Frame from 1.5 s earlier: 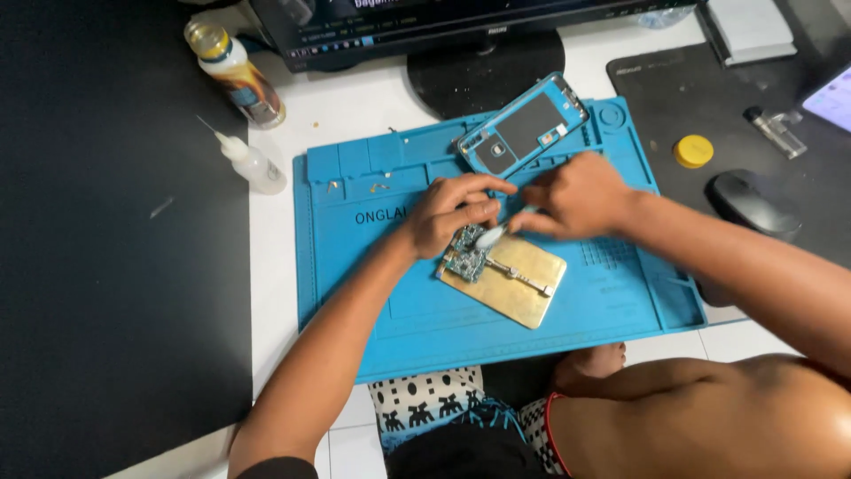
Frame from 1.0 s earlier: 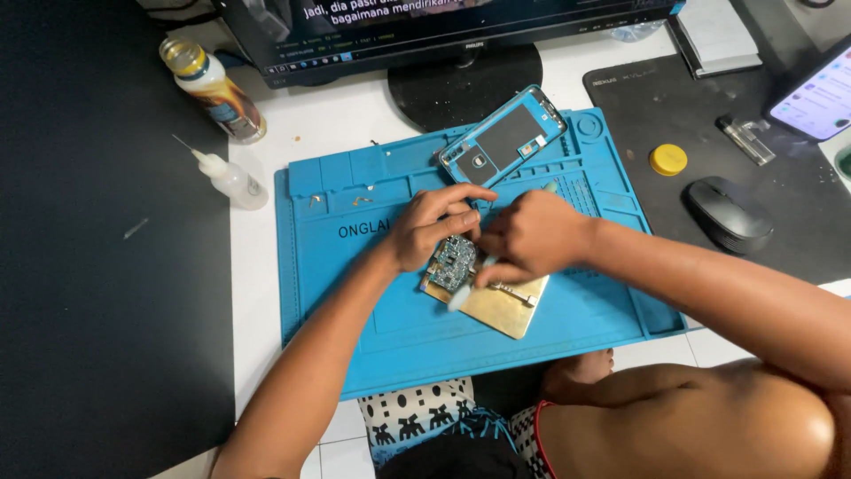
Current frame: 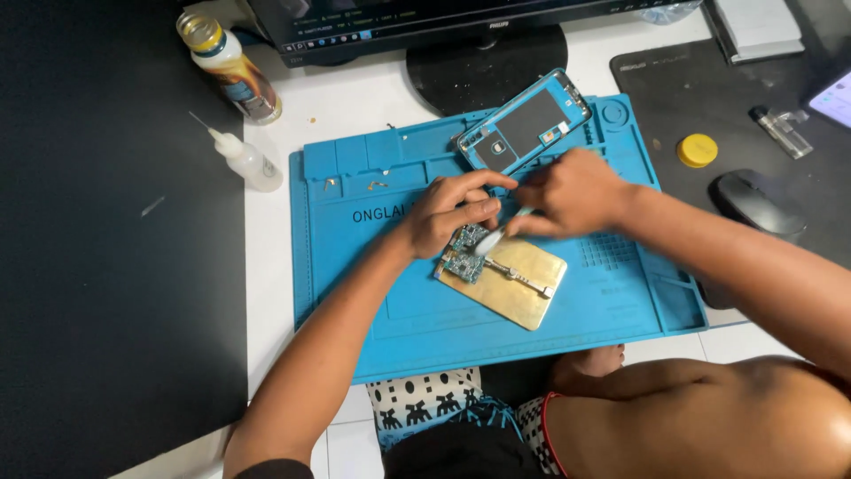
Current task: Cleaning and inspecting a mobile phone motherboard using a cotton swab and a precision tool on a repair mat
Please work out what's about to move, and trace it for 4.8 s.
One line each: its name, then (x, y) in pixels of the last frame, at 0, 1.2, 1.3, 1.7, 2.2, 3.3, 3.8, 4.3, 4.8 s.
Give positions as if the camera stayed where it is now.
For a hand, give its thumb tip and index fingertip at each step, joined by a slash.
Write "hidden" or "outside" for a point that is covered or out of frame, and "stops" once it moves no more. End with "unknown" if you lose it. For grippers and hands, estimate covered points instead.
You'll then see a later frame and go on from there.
pale green and white toothbrush: (508, 226) (497, 250) (496, 254) (495, 244) (505, 222) (511, 226) (503, 239) (500, 241) (493, 239)
right hand: (506, 233)/(531, 207) (499, 252)/(529, 226) (495, 256)/(523, 230) (496, 251)/(519, 223) (507, 228)/(540, 207) (529, 226)/(554, 218) (522, 247)/(548, 237) (520, 238)/(538, 229) (511, 247)/(533, 234)

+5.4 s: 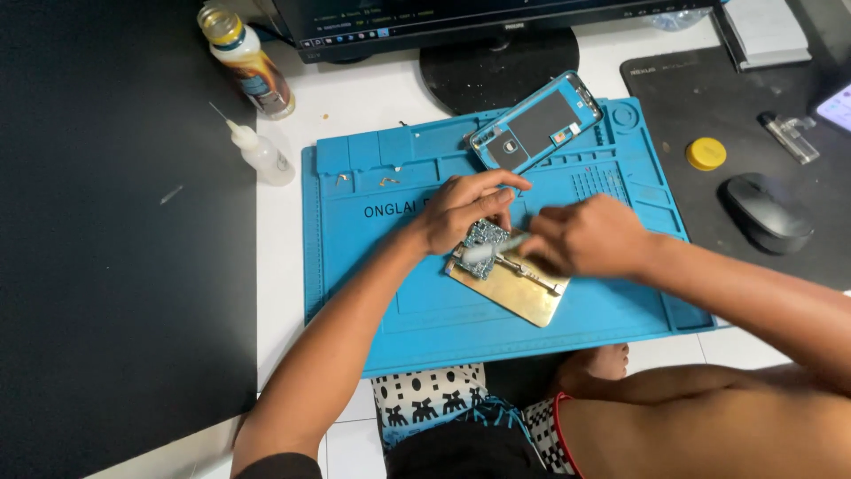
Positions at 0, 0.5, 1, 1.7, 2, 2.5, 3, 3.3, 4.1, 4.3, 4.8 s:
pale green and white toothbrush: (504, 246) (517, 219) (503, 250) (503, 226) (495, 247) (508, 226) (498, 241) (496, 253) (517, 217) (495, 259) (520, 214)
right hand: (523, 248)/(547, 238) (534, 226)/(562, 219) (517, 252)/(542, 240) (520, 234)/(547, 226) (519, 239)/(539, 232) (528, 228)/(552, 220) (522, 238)/(546, 230) (520, 244)/(544, 235) (533, 227)/(557, 222) (518, 253)/(541, 242) (535, 223)/(559, 216)

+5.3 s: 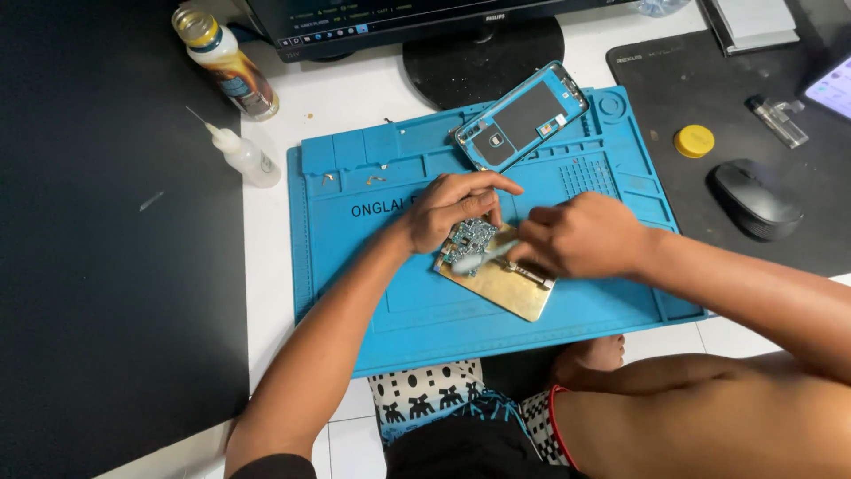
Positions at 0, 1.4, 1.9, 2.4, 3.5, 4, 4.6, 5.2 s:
pale green and white toothbrush: (493, 254) (500, 246) (500, 231) (514, 214) (515, 214) (495, 250) (513, 215) (496, 256)
right hand: (517, 245)/(542, 237) (526, 241)/(547, 231) (524, 233)/(546, 223) (532, 217)/(558, 209) (530, 222)/(555, 211) (519, 244)/(541, 235) (531, 222)/(549, 209) (518, 248)/(541, 236)

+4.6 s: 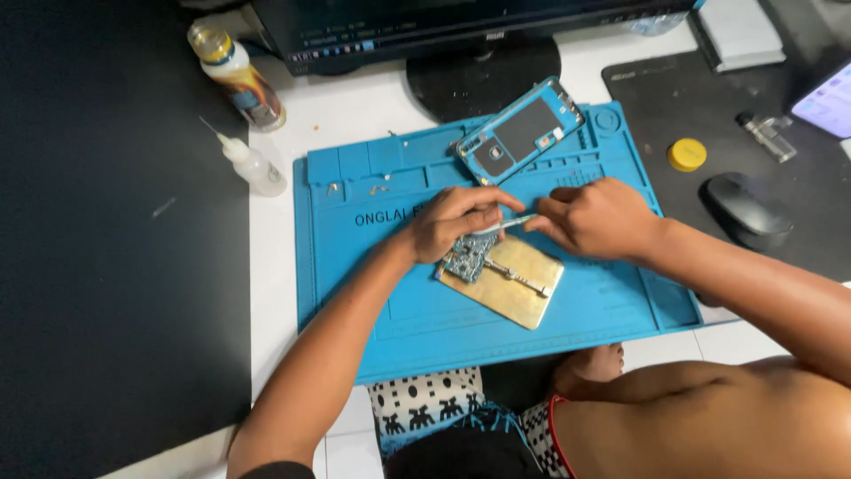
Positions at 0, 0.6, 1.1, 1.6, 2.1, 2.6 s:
pale green and white toothbrush: (512, 224) (495, 263) (513, 230) (498, 262) (505, 236) (505, 245)
right hand: (529, 230)/(547, 218) (518, 256)/(540, 244) (529, 236)/(556, 227) (520, 255)/(543, 245) (525, 241)/(549, 231) (524, 242)/(548, 231)

